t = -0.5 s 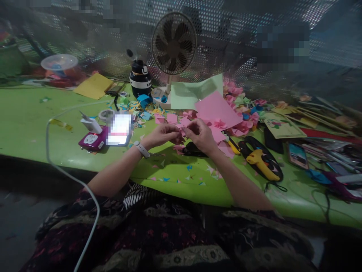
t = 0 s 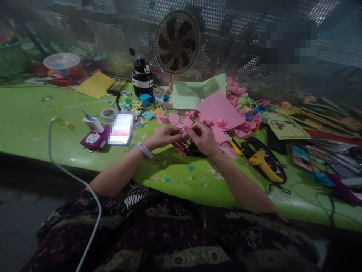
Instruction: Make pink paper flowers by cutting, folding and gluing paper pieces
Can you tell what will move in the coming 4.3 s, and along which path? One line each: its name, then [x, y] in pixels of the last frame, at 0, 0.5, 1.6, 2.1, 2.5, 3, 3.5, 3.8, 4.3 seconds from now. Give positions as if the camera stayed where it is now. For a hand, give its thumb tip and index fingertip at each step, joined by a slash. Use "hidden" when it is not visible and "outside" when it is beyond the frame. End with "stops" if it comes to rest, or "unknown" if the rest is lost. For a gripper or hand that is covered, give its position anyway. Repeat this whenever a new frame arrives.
small pink paper piece: [184, 128] [185, 129] [185, 128] [186, 127] [175, 120] [175, 122] [175, 122] [174, 120] [175, 118]
black-handled scissors: hidden hidden hidden hidden [202, 128] [202, 128] [199, 130] [202, 131] [206, 118]
left hand: [188, 137]/[184, 140] [189, 138]/[184, 141] [187, 135]/[182, 136] [186, 130]/[182, 132] [176, 120]/[174, 122] [178, 124]/[175, 126] [178, 124]/[176, 126] [178, 125]/[177, 125] [175, 118]/[175, 120]
right hand: [183, 128]/[190, 134] [183, 128]/[190, 134] [184, 129]/[189, 134] [190, 123]/[193, 129] [212, 118]/[216, 121] [217, 131]/[215, 131] [201, 134]/[205, 132] [206, 136]/[209, 137] [202, 126]/[207, 125]

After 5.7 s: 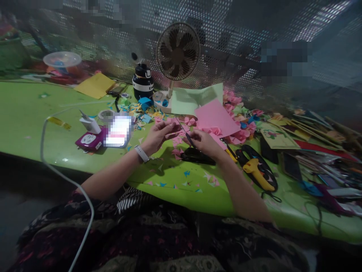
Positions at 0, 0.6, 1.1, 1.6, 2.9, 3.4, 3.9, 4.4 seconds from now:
small pink paper piece: [176, 125] [175, 125] [174, 124] [174, 124] [172, 123] [170, 130] [171, 132] [171, 122]
black-handled scissors: [187, 136] [188, 136] [187, 136] [189, 136] [196, 139] stops
left hand: [176, 123]/[174, 126] [177, 125]/[173, 128] [175, 123]/[172, 126] [176, 124]/[174, 127] [169, 125]/[169, 122] [171, 127]/[169, 130] [174, 137]/[167, 141] [173, 128]/[170, 126]
right hand: [181, 139]/[189, 140] [180, 142]/[189, 142] [180, 140]/[190, 143] [182, 141]/[193, 143] [198, 139]/[202, 138] [198, 137]/[200, 138] [180, 131]/[177, 131] [172, 126]/[173, 123]

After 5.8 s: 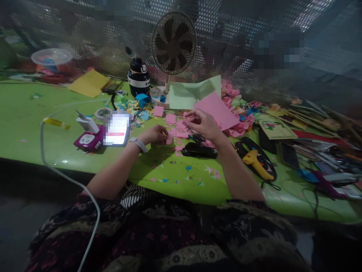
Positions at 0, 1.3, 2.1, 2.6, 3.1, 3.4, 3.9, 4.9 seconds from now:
pink paper strip: hidden hidden hidden [211, 142] [211, 142] [208, 137] [206, 128] [180, 130]
left hand: [169, 138]/[169, 136] [168, 129]/[167, 129] [170, 131]/[169, 131] [171, 132]/[170, 131] [171, 132]/[170, 131] [172, 133]/[170, 132] [176, 131]/[174, 131] [181, 132]/[181, 133]
right hand: [184, 123]/[185, 119] [220, 130]/[215, 124] [210, 123]/[210, 118] [204, 127]/[203, 126] [205, 142]/[205, 137] [207, 141]/[204, 135] [206, 120]/[208, 120] [181, 134]/[179, 135]

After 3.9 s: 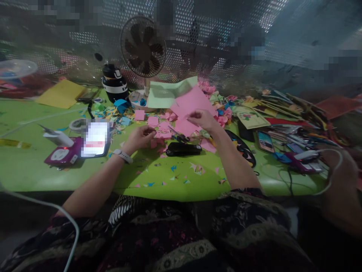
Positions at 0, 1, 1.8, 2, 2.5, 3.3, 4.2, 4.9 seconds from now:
pink paper strip: [187, 126] [160, 132] [161, 129] [161, 129] [161, 129] [162, 131] [160, 128] [161, 124]
left hand: [158, 133]/[156, 133] [162, 134]/[162, 134] [164, 132]/[165, 132] [164, 133]/[165, 132] [164, 133]/[165, 133] [162, 134]/[164, 124] [163, 136]/[161, 122] [159, 124]/[159, 129]
right hand: [186, 119]/[188, 119] [161, 135]/[160, 136] [164, 128]/[171, 135] [163, 128]/[170, 135] [164, 127]/[171, 132] [162, 133]/[168, 137] [161, 134]/[171, 138] [161, 129]/[168, 136]

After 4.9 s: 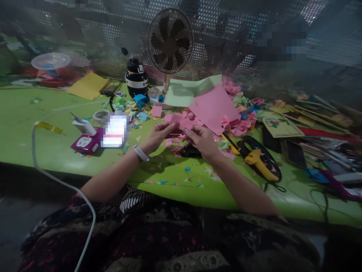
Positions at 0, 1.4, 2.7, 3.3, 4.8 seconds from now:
left hand: [179, 123]/[178, 128] [181, 133]/[182, 132] [181, 132]/[183, 133] [181, 132]/[181, 135] [182, 134]/[177, 137]

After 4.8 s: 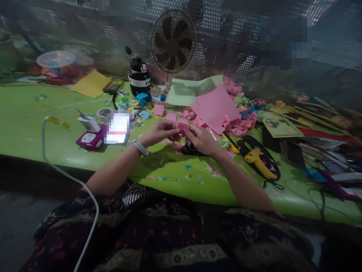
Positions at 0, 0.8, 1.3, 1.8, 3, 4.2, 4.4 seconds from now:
black-handled scissors: hidden hidden [196, 136] [200, 133] [190, 131] stops
pink paper strip: [182, 126] [182, 125] [171, 119] stops
left hand: [184, 132]/[179, 134] [181, 125]/[176, 127] [175, 118]/[171, 120] [173, 119]/[167, 120] [178, 119]/[170, 122] stops
right hand: [181, 131]/[186, 137] [185, 129]/[187, 134] [200, 137]/[203, 135] [204, 140]/[208, 139] [185, 139]/[192, 137] stops

